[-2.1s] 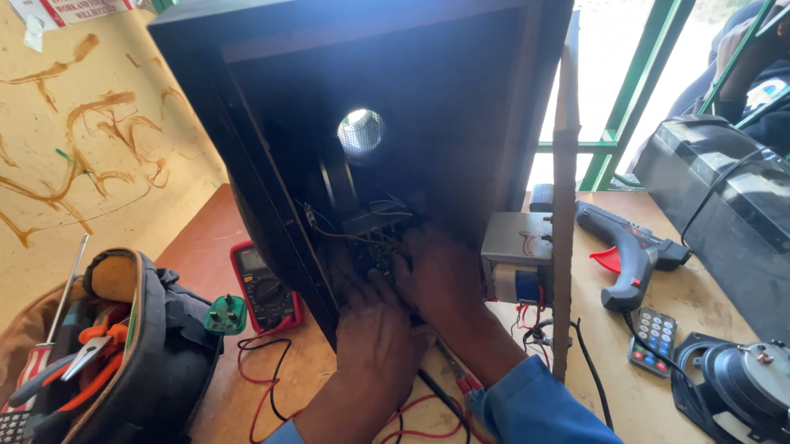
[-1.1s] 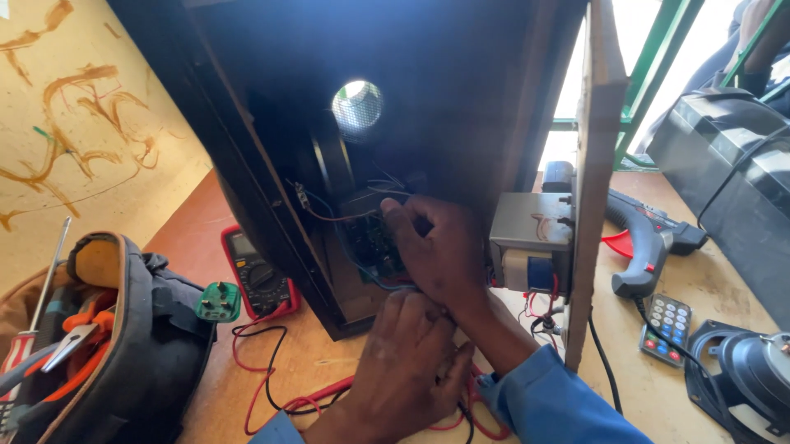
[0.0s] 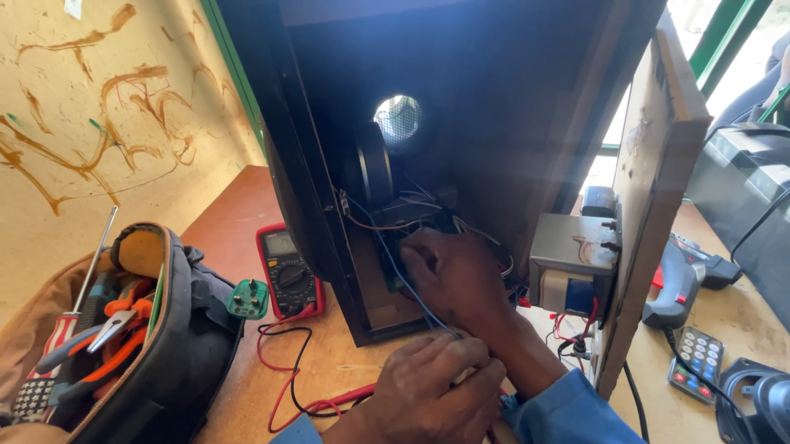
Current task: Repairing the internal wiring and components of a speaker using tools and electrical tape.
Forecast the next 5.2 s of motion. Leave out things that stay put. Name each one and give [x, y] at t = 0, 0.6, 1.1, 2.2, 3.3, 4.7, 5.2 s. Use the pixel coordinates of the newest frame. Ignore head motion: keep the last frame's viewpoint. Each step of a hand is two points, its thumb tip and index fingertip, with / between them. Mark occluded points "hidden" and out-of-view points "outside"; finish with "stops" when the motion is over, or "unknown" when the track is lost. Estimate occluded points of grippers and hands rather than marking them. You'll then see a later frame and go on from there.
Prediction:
green circuit board with wires: [397, 257] [399, 254] [389, 253] [397, 239] [396, 232] [405, 246] [408, 242]
thin blue wire: [402, 279] [374, 252] hidden hidden hidden hidden hidden
left hand: [495, 373]/[502, 368] [452, 346]/[440, 335] [451, 346]/[430, 320] [430, 321]/[421, 315] [451, 348]/[417, 306] [435, 344]/[412, 277] [419, 290]/[420, 279]
right hand: [408, 249]/[403, 251] [425, 226]/[423, 232] [420, 239]/[419, 213] [370, 244]/[359, 245] [371, 236]/[361, 222] [451, 211]/[453, 197] [448, 212]/[452, 206]

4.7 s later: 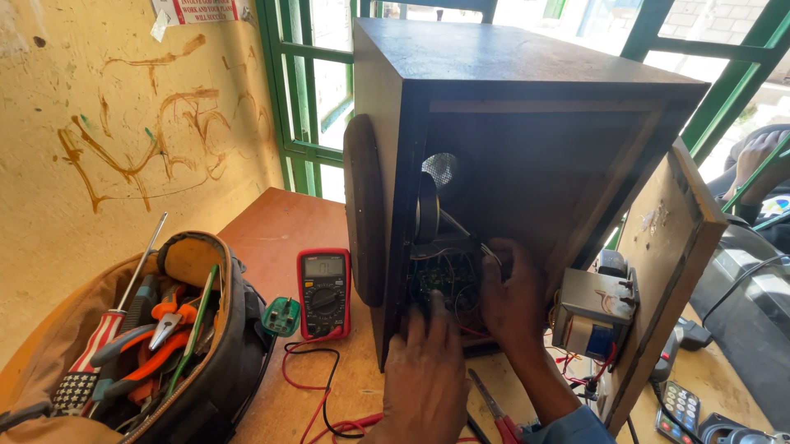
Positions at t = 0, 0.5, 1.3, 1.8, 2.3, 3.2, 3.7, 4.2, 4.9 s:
green circuit board with wires: [444, 281] [445, 278] [446, 276] [453, 278] [457, 274] [437, 274] [443, 271] [469, 276] [460, 288]
left hand: [463, 375]/[449, 310] [448, 322]/[449, 313] [502, 326]/[484, 292] [447, 279]/[452, 247] [450, 292]/[454, 277] [467, 333]/[461, 295] [482, 305]/[477, 266] [459, 277]/[452, 255] [461, 264]/[462, 266]
right hand: [491, 256]/[490, 244] [486, 256]/[488, 251] [481, 262]/[482, 257] [472, 282]/[467, 275] [474, 276]/[468, 274] [474, 271]/[470, 272] [495, 280]/[482, 259] [500, 276]/[497, 252] [467, 344]/[464, 320]

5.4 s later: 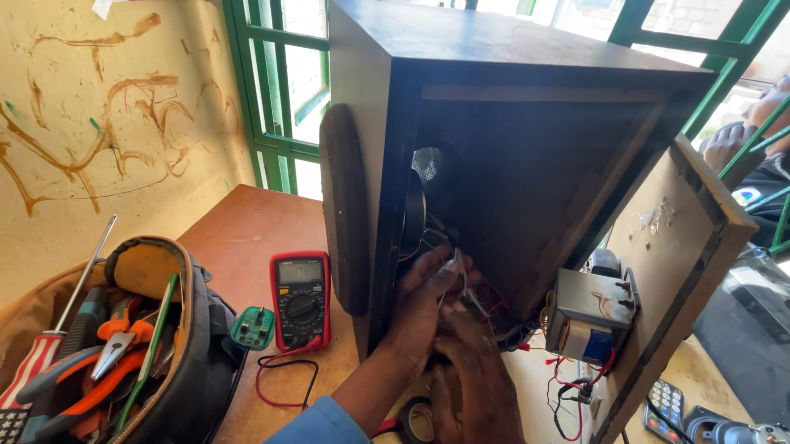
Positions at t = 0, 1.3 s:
green circuit board with wires: [447, 286] [424, 279]
left hand: [455, 265]/[459, 252] [455, 330]/[460, 334]
right hand: [441, 364]/[435, 342] [498, 332]/[497, 298]

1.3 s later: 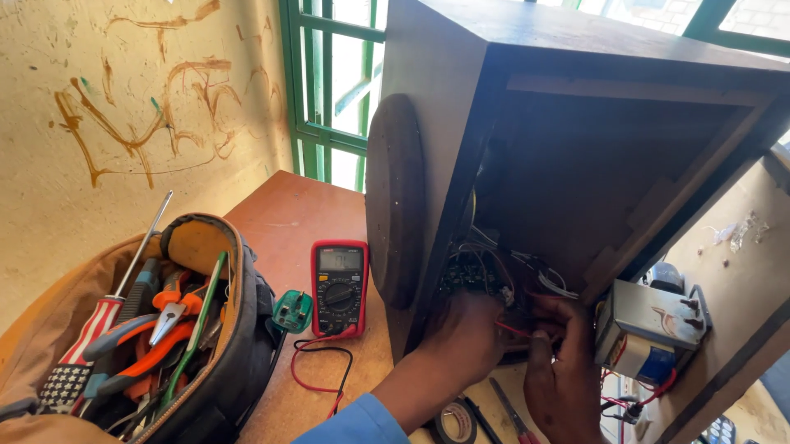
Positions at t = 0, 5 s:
left hand: [496, 332]/[500, 337] [520, 376]/[513, 356]

